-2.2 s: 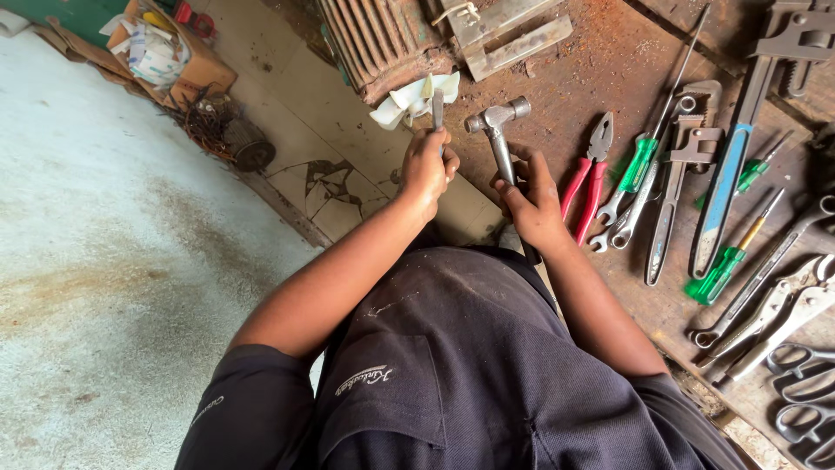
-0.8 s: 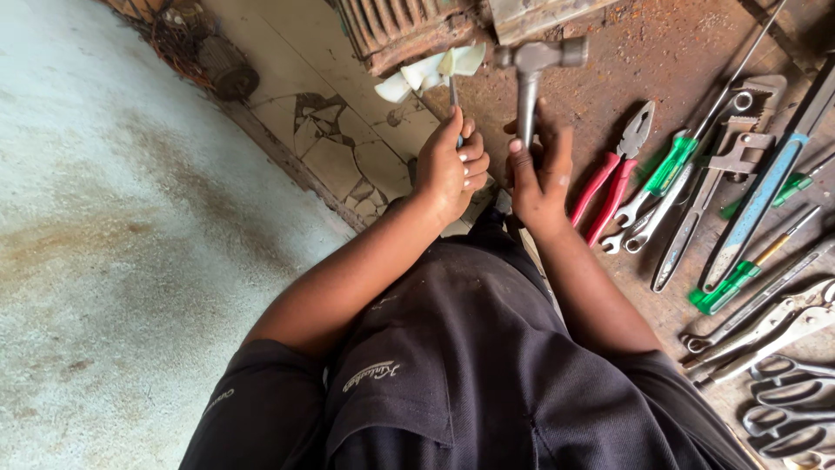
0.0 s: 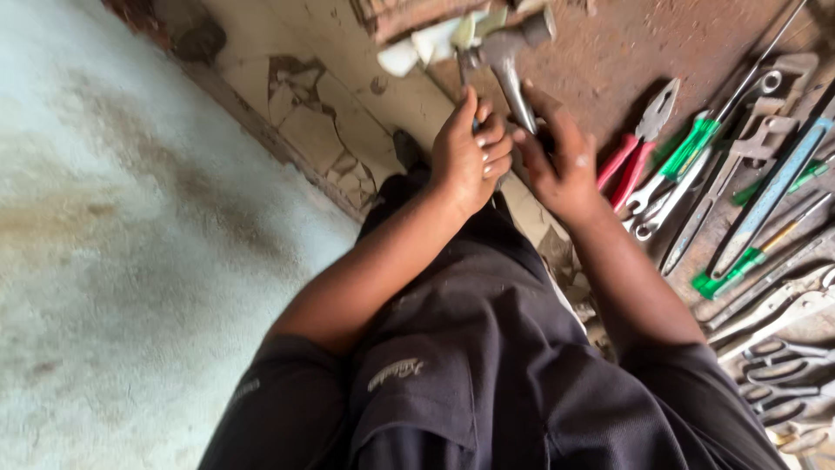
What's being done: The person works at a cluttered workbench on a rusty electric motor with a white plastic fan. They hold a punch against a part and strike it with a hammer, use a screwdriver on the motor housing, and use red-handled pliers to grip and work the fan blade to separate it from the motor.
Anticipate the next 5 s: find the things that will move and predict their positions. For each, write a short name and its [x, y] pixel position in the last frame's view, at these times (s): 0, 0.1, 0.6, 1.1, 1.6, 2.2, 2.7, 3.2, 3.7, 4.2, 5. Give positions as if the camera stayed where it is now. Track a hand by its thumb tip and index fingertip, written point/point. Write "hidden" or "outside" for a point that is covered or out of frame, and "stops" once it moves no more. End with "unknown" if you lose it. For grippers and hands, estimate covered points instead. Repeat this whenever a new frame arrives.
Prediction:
ball-peen hammer: [519, 102] [556, 82] [551, 103] [547, 103] [538, 107] [524, 91] [531, 90] [664, 121] [643, 84] [617, 86] [617, 86]
flat steel chisel punch: [467, 89] [467, 83] [473, 78] [475, 79] [473, 72] [473, 74] [472, 77] [542, 102] [596, 117] stops
rusty electric motor with white fan: [417, 10] [417, 10] [417, 10] [417, 10] [417, 10] [417, 10] [417, 10] [417, 10] [417, 10] outside outside
left hand: [466, 87]/[482, 116] [467, 90]/[481, 120] [472, 82]/[486, 117] [472, 84]/[483, 121] [464, 77]/[476, 113] [466, 83]/[480, 116] [467, 87]/[483, 118] [543, 136]/[544, 130] [528, 190]/[552, 155] outside [411, 15]/outside
right hand: [518, 134]/[528, 93] [545, 118]/[567, 73] [543, 138]/[568, 90] [543, 139]/[565, 93] [530, 140]/[552, 93] [524, 123]/[542, 86] [527, 121]/[540, 77] [643, 156]/[689, 103] [629, 78]/[677, 46] [553, 168]/[584, 165] [531, 116]/[570, 102]

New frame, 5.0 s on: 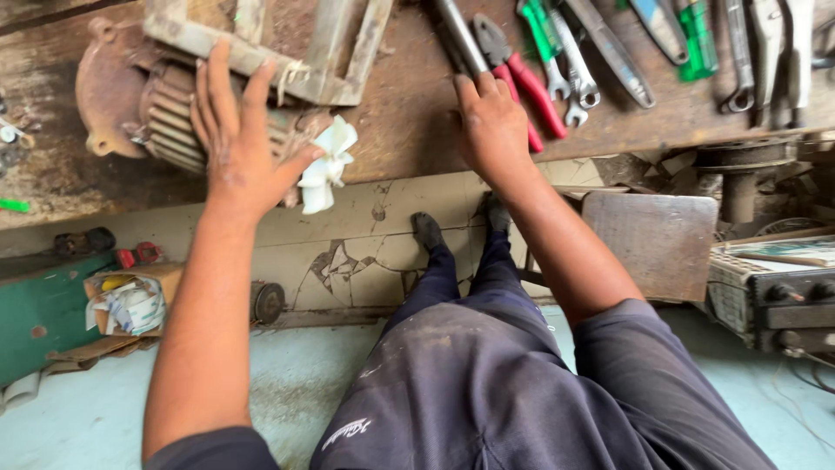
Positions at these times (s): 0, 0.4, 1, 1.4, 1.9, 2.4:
green-handled screwdriver with yellow shaft: [691, 23] [691, 23] outside [582, 21] [374, 80] [361, 71]
rusty electric motor with white fan: [215, 117] [218, 107] [209, 97] [198, 100] [191, 105] [205, 106]
left hand: [321, 153]/[264, 71] [318, 165]/[267, 59] [318, 162]/[274, 60] [323, 154]/[279, 58] [320, 154]/[273, 65] [313, 168]/[274, 78]
right hand: [453, 117]/[462, 82] [535, 55]/[551, 22] [692, 31]/outside [633, 51]/[612, 16] [409, 87]/[381, 73] [393, 86]/[373, 70]

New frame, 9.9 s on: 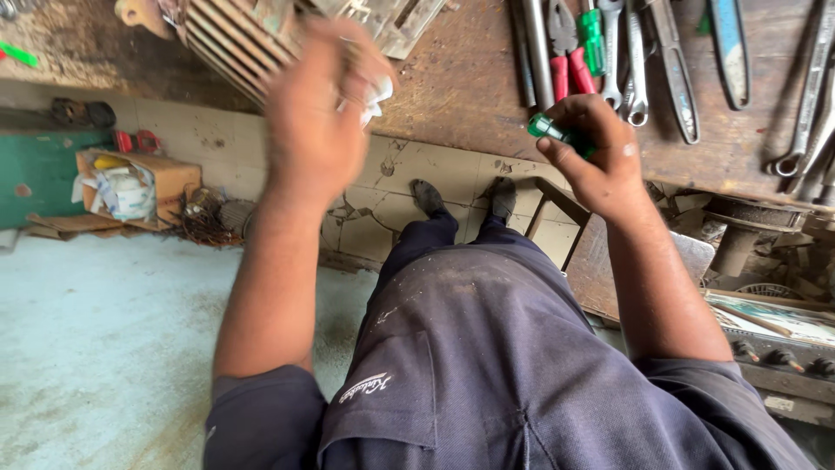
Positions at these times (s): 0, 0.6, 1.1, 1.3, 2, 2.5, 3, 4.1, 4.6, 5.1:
green-handled screwdriver with yellow shaft: [548, 129] [617, 189] [616, 232] [614, 243] [618, 234] [602, 239] [772, 121] [756, 92] hidden hidden
red-handled pliers: [569, 63] [569, 63] [569, 63] [569, 63] [569, 63] [569, 63] [569, 63] [569, 63] [557, 116] [531, 181]
left hand: [385, 70]/[382, 66] [536, 201]/[549, 182] [561, 234]/[567, 212] [565, 244]/[556, 224] [576, 231]/[564, 218] [574, 248]/[594, 198] [457, 142]/[449, 12] unknown
right hand: [543, 145]/[553, 117] [619, 198]/[629, 171] [620, 236]/[626, 207] [620, 248]/[624, 216] [613, 243]/[618, 214] [590, 246]/[603, 220] [757, 145]/[775, 135] [552, 110]/[573, 76] [558, 139]/[582, 137] [514, 170]/[521, 164]

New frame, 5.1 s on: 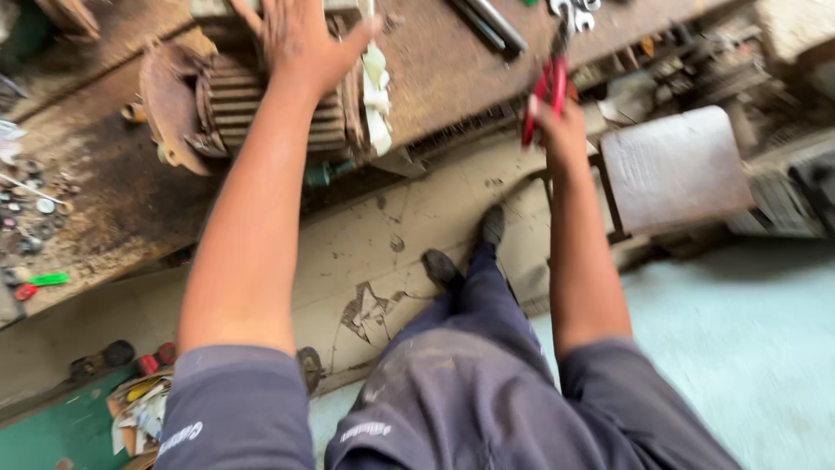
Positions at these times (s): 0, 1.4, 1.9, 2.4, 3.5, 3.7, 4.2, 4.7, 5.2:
red-handled pliers: [551, 84] [386, 156] [385, 154] [392, 157] outside outside outside outside outside
rusty electric motor with white fan: [261, 104] [274, 101] [273, 99] [272, 97] outside outside outside outside outside
left hand: [374, 29]/outside [323, 49]/[284, 14] unknown
right hand: [527, 101]/[527, 100] [366, 194]/[372, 167] [375, 185]/[388, 161] [380, 187]/[393, 159] [469, 107]/[439, 54] [472, 100]/[437, 49] [472, 96]/[429, 60] [525, 31]/outside [498, 40]/outside

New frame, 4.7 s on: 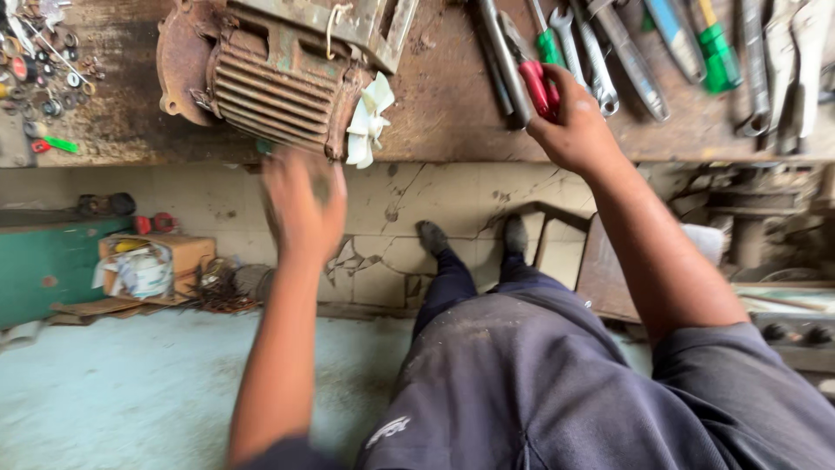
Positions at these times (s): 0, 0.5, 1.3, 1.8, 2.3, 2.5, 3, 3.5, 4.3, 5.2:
ball-peen hammer: [504, 59] [504, 59] [499, 44] [497, 36] [505, 42] [519, 45] [436, 113] [431, 105] [487, 105] [557, 121]
left hand: [333, 180]/[316, 173] [376, 427]/[381, 431] [391, 448]/[393, 437] [412, 415]/[410, 395] [422, 403]/[413, 379] [428, 408]/[420, 386] [415, 446]/[417, 427] [410, 412]/[403, 401] [404, 430]/[405, 392] [432, 217]/[428, 191]
right hand: [529, 124]/[542, 64] [510, 114]/[521, 78] [505, 50]/[505, 40] [508, 58]/[512, 33] [491, 51]/[506, 30] [510, 61]/[513, 31] [446, 139]/[445, 106] [448, 130]/[448, 95] [500, 133]/[503, 104] [548, 152]/[555, 118]

